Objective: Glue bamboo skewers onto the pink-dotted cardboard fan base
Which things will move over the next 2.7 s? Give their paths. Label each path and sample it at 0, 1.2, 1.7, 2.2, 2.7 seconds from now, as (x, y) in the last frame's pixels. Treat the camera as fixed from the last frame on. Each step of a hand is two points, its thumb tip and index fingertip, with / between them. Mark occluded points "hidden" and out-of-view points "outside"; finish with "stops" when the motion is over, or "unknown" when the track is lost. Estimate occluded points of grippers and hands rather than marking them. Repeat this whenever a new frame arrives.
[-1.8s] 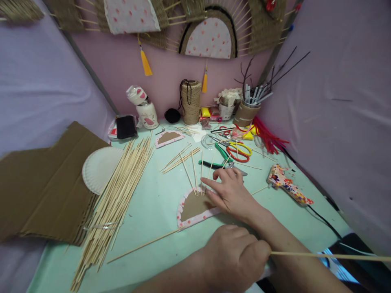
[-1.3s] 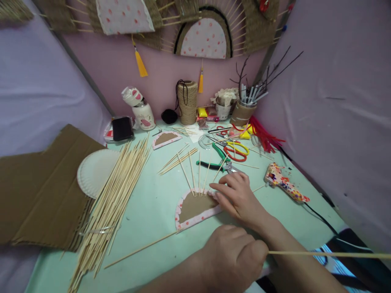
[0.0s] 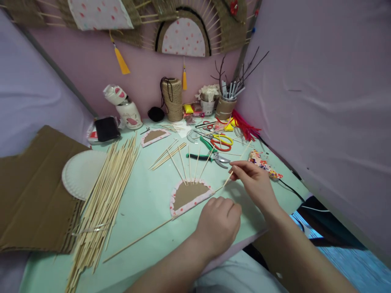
floral hot glue gun: (263, 164) (263, 164) (260, 163) (276, 158) (270, 164)
long bamboo skewer: (233, 172) (235, 179) (270, 205) (280, 214) (296, 226)
left hand: (236, 211)/(236, 215) (223, 196)/(227, 199) (236, 210)/(239, 215) (238, 215)/(241, 222) (246, 223)/(245, 229)
right hand: (232, 165)/(230, 163) (261, 174)/(262, 160) (264, 172)/(264, 156) (275, 169)/(274, 156) (260, 176)/(269, 190)

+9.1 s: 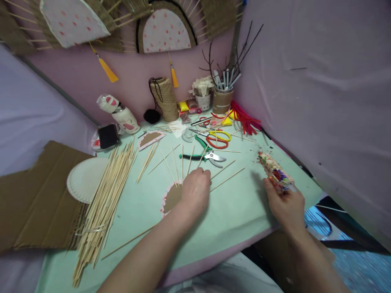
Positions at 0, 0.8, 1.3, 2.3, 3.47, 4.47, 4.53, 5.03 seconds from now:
floral hot glue gun: (276, 173) (276, 174) (276, 174) (275, 174) (272, 173) (269, 172) (261, 172) (235, 168)
short bamboo skewer: (164, 158) (164, 158) (151, 154) hidden hidden hidden hidden (219, 182)
left hand: (208, 180)/(209, 185) (149, 166)/(152, 166) (141, 169)/(142, 171) (194, 179)/(197, 182) (147, 188)/(148, 189) (182, 210)/(174, 186) (181, 209)/(174, 185) (194, 195)/(196, 197)
right hand: (265, 179)/(266, 179) (265, 179)/(267, 178) (264, 179)/(266, 179) (264, 180)/(265, 176) (262, 179)/(263, 175) (256, 181)/(265, 194) (251, 183)/(263, 197) (230, 179)/(246, 191)

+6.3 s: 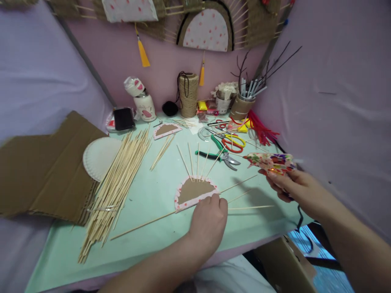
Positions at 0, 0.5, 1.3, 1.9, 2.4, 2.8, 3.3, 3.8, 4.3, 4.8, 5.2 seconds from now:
floral hot glue gun: (271, 163) (236, 173) (236, 171) (232, 170) (231, 170) (225, 173) (220, 173) stops
short bamboo skewer: (249, 208) (251, 214) (239, 214) (239, 214) (241, 216) (238, 210) (235, 208) stops
left hand: (212, 210)/(218, 212) (214, 210)/(219, 216) (201, 210)/(207, 215) (204, 209)/(209, 209) (206, 210)/(210, 212) (206, 208)/(212, 198) (205, 207)/(209, 195) stops
right hand: (266, 171)/(276, 188) (235, 183)/(249, 192) (234, 181)/(250, 189) (230, 179)/(245, 187) (228, 180)/(242, 185) (223, 181)/(236, 188) (218, 184)/(237, 189) (217, 182)/(238, 190) stops

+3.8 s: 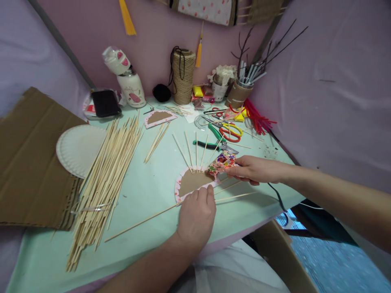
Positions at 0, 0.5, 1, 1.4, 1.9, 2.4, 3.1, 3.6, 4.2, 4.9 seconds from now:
floral hot glue gun: (223, 164) (223, 163) (224, 163) (224, 162) (225, 161) (226, 162) (255, 147) (278, 163) (286, 166) (286, 166)
short bamboo skewer: (236, 196) (237, 196) (236, 196) (237, 196) (236, 196) (236, 196) (236, 196) (236, 175) (240, 165) (218, 160)
left hand: (206, 197)/(210, 185) (206, 197)/(210, 186) (205, 198)/(210, 185) (206, 198)/(210, 186) (205, 198)/(210, 186) (205, 198)/(209, 186) (205, 198)/(210, 186) (207, 196)/(218, 183) (217, 189)/(221, 178) (198, 186)/(206, 182)
right hand: (221, 172)/(241, 178) (221, 172)/(241, 179) (222, 171)/(242, 177) (223, 171)/(242, 176) (225, 171)/(244, 176) (226, 171)/(245, 176) (251, 154)/(264, 164) (280, 168)/(285, 164) (238, 174)/(228, 174) (224, 152)/(222, 156)

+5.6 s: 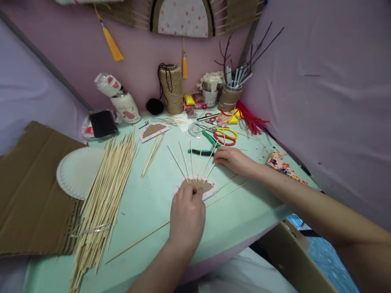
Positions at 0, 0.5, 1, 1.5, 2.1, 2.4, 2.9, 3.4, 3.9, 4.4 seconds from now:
left hand: (195, 198)/(203, 192) (201, 198)/(196, 188) (198, 196)/(187, 182) (198, 196)/(187, 181) (194, 197)/(183, 182) stops
right hand: (215, 159)/(214, 164) (217, 160)/(216, 165) (217, 160)/(217, 165) (217, 160)/(216, 165) (213, 160)/(211, 164) (211, 161)/(210, 165) (211, 161)/(209, 165) (208, 161)/(206, 164) (230, 155)/(225, 154) (234, 162)/(231, 161)

